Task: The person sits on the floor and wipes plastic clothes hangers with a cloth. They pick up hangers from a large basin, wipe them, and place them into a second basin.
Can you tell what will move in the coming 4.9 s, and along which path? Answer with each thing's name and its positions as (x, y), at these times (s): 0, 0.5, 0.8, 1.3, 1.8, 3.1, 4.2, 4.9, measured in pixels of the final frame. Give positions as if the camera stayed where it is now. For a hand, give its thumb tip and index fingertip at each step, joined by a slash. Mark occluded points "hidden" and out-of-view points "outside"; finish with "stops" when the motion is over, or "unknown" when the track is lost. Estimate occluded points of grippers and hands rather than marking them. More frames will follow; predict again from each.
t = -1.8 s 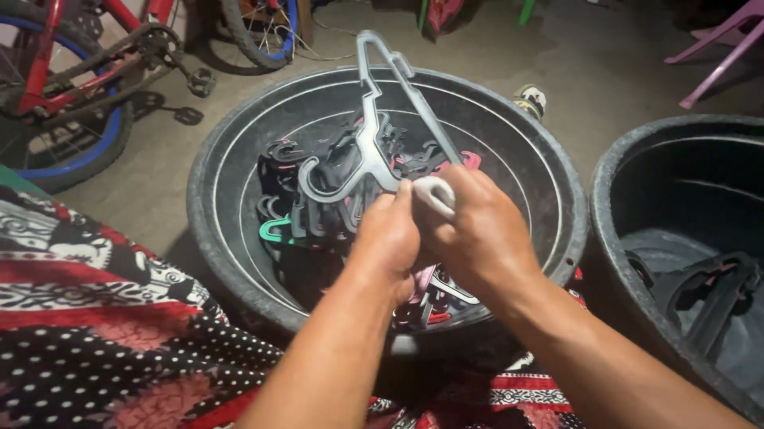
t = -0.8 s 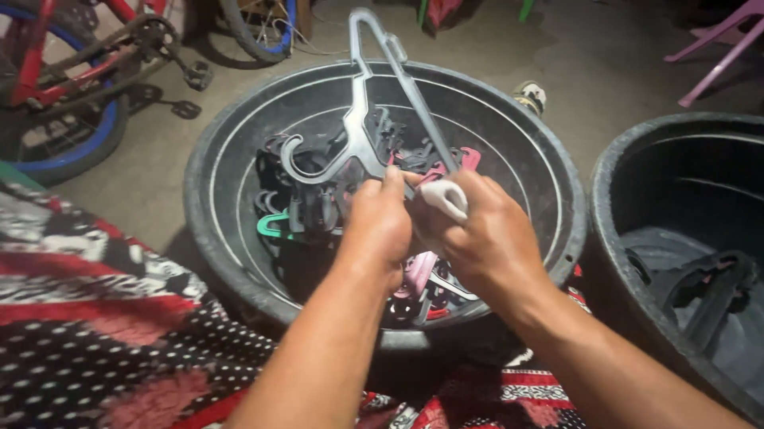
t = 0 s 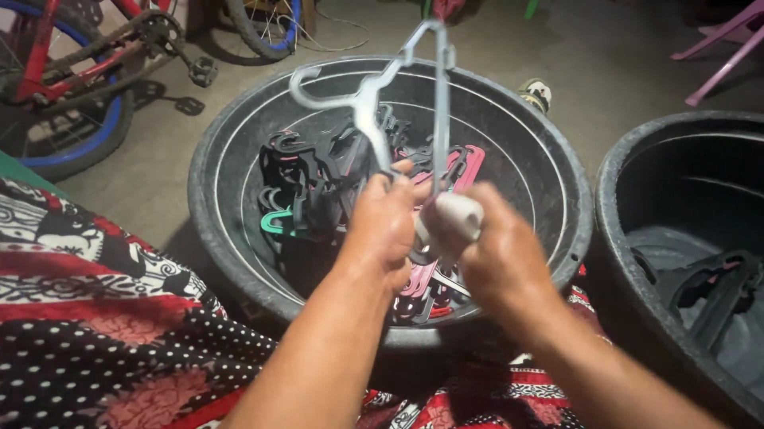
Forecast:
dark gray plastic hanger: (403, 129) (424, 130) (437, 143) (454, 150) (448, 158) (477, 179) (517, 126) (478, 163)
white cloth with pink and yellow patches: (455, 217) (456, 208) (439, 215) (458, 195) (472, 191) (516, 180) (473, 186) (477, 200)
left hand: (402, 182)/(409, 170) (415, 175)/(431, 166) (401, 158)/(430, 150) (415, 169)/(440, 169) (411, 184)/(427, 196) (431, 198)/(443, 191) (457, 213)/(462, 208) (424, 204)/(436, 195)
right hand: (452, 224)/(454, 205) (428, 217)/(449, 196) (448, 236)/(429, 191) (451, 224)/(446, 194) (478, 209)/(448, 188) (502, 199)/(502, 184) (464, 207)/(469, 183) (474, 207)/(476, 167)

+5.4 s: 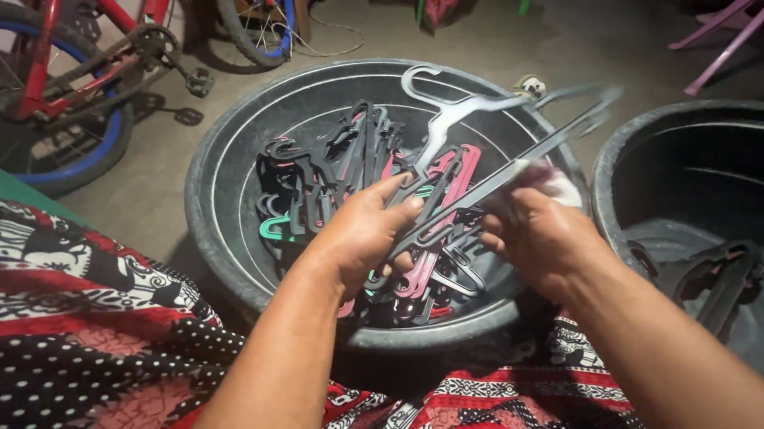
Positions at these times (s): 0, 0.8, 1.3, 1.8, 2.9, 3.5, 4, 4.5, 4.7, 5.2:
dark gray plastic hanger: (483, 155) (484, 149) (485, 157) (477, 164) (397, 153) (382, 154) (367, 150) (313, 135) (301, 129) (300, 120)
white cloth with pink and yellow patches: (543, 185) (497, 194) (483, 209) (546, 185) (452, 189) (447, 197) (510, 193) (438, 209) (427, 217) (465, 220)
left hand: (420, 204)/(423, 180) (424, 204)/(417, 173) (429, 204)/(421, 173) (353, 143)/(400, 156) (417, 185)/(437, 177) (390, 180)/(413, 179) (373, 166)/(397, 172) (399, 187)/(421, 183) (389, 179)/(414, 176) (382, 178)/(404, 174)
right hand: (511, 191)/(501, 184) (493, 183)/(479, 192) (478, 199)/(459, 205) (543, 168)/(533, 177) (472, 205)/(457, 178) (467, 210)/(453, 183) (516, 215)/(498, 194) (454, 222)/(438, 195) (449, 231)/(428, 196) (472, 227)/(457, 197)

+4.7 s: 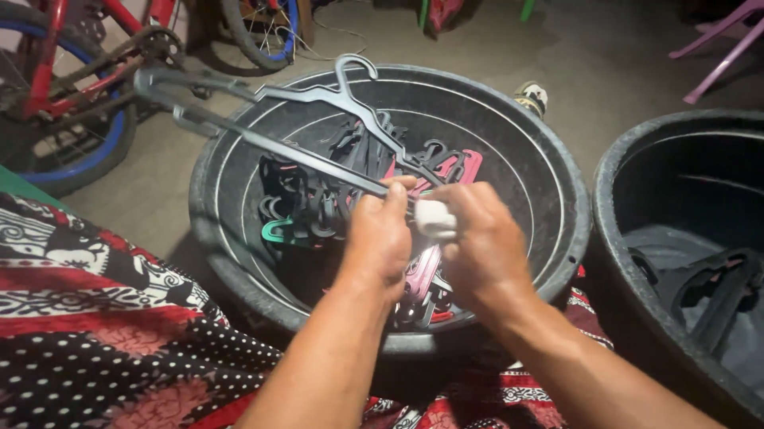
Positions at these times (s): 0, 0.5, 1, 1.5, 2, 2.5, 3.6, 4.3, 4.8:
dark gray plastic hanger: (310, 131) (310, 122) (344, 131) (378, 122) (410, 143) (445, 160) (418, 137) (430, 144) (460, 143)
white cloth with pink and yellow patches: (434, 219) (472, 223) (466, 225) (467, 209) (468, 199) (498, 179) (472, 208) (432, 222) (460, 165)
left hand: (397, 181)/(422, 179) (390, 180)/(411, 176) (391, 172)/(403, 157) (413, 194)/(424, 180) (432, 207)/(444, 185) (427, 228)/(459, 211) (434, 179)/(387, 164) (391, 180)/(433, 172) (433, 187)/(442, 224)
right hand: (457, 233)/(436, 198) (479, 230)/(464, 200) (467, 253)/(450, 226) (460, 225)/(456, 207) (458, 207)/(456, 195) (487, 189)/(490, 174) (448, 211)/(449, 199) (423, 224)/(423, 194) (434, 171)/(448, 155)

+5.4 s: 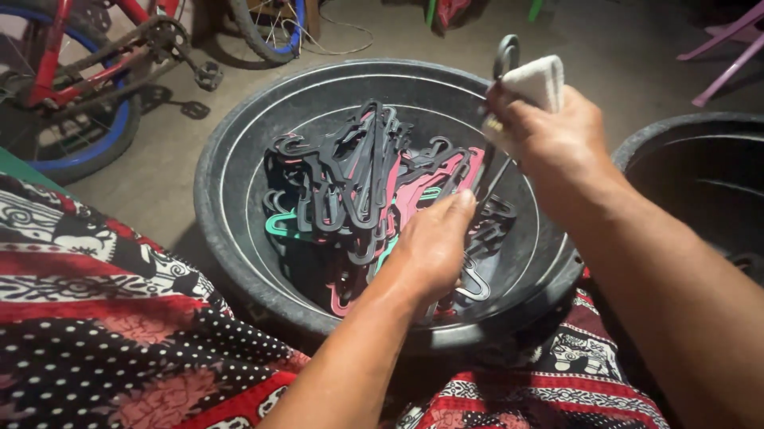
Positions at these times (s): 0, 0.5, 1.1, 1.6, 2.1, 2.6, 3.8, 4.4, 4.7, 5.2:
dark gray plastic hanger: (492, 149) (483, 157) (401, 146) (425, 143) (437, 146) (423, 149) (492, 164) (489, 157) (494, 168) (489, 166)
white cloth with pink and yellow patches: (528, 91) (517, 105) (453, 208) (474, 177) (458, 210) (475, 229) (533, 150) (506, 171) (555, 155) (544, 157)
left hand: (458, 206)/(466, 230) (458, 189)/(461, 194) (386, 171)/(454, 174) (429, 178)/(465, 188) (423, 176)/(452, 183) (426, 181)/(446, 174) (456, 178)/(475, 175) (441, 168)/(459, 187) (440, 180)/(465, 194) (438, 174)/(462, 187)
right hand: (496, 98)/(492, 91) (499, 127)/(488, 116) (428, 218)/(427, 198) (448, 177)/(450, 166) (434, 221)/(433, 202) (472, 252)/(457, 207) (505, 162)/(517, 148) (493, 179)/(502, 167) (528, 158)/(529, 152) (526, 163)/(528, 155)

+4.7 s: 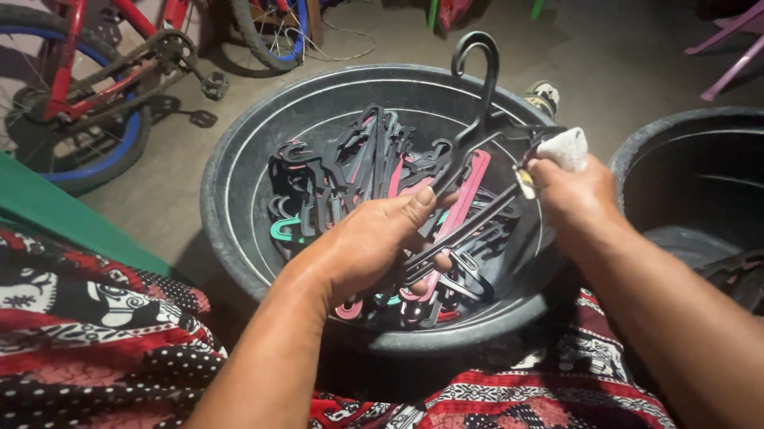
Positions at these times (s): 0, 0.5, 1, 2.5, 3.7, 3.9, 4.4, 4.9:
dark gray plastic hanger: (483, 173) (478, 171) (428, 160) (550, 160) (742, 266) (739, 292) (729, 300) (713, 297)
white cloth with pink and yellow patches: (554, 155) (542, 157) (428, 225) hidden (425, 263) stops
left hand: (427, 187)/(456, 200) (427, 180)/(455, 192) (388, 177)/(413, 181) (540, 176)/(541, 167) (762, 253)/(756, 272) (762, 261)/(755, 291) (750, 267)/(745, 284) (723, 206)/(736, 230)
right hand: (524, 160)/(526, 154) (523, 165)/(526, 156) (427, 251)/(422, 232) (593, 211)/(575, 214) outside outside outside outside

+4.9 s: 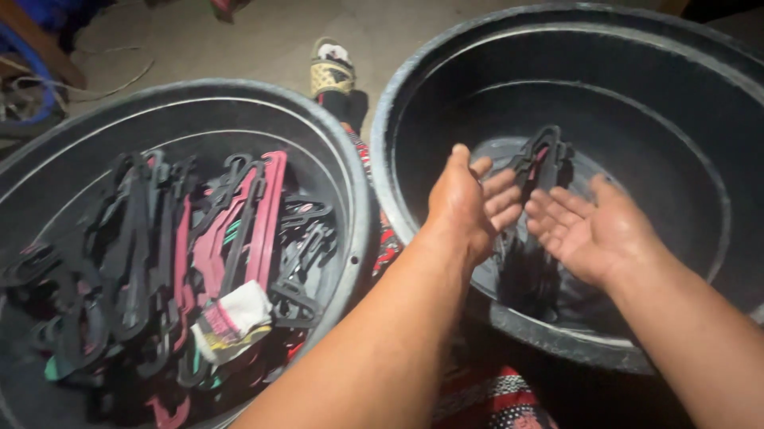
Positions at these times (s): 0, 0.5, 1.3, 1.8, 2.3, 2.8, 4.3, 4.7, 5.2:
white cloth with pink and yellow patches: (233, 323) (233, 323) (233, 323) (229, 330) (225, 337) (220, 344) (180, 303) (216, 242) (202, 249)
gray plastic hanger: (131, 247) (131, 247) (131, 247) (127, 246) (118, 245) (114, 239) (136, 240) (201, 211) (197, 203)
left hand: (460, 150)/(488, 161) (291, 151)/(354, 141) (32, 315)/(98, 285) (69, 347)/(100, 343) (68, 335)/(112, 326) (71, 335)/(90, 296) (90, 331)/(110, 297) (127, 316)/(160, 292) (107, 314)/(147, 288)
right hand: (597, 179)/(551, 194) (514, 151)/(457, 165) (226, 210)/(188, 243) (123, 312)/(139, 329) (121, 333)/(119, 351) (193, 385)/(213, 340) (121, 328)/(145, 315) (161, 265)/(194, 254) (142, 275)/(172, 255)

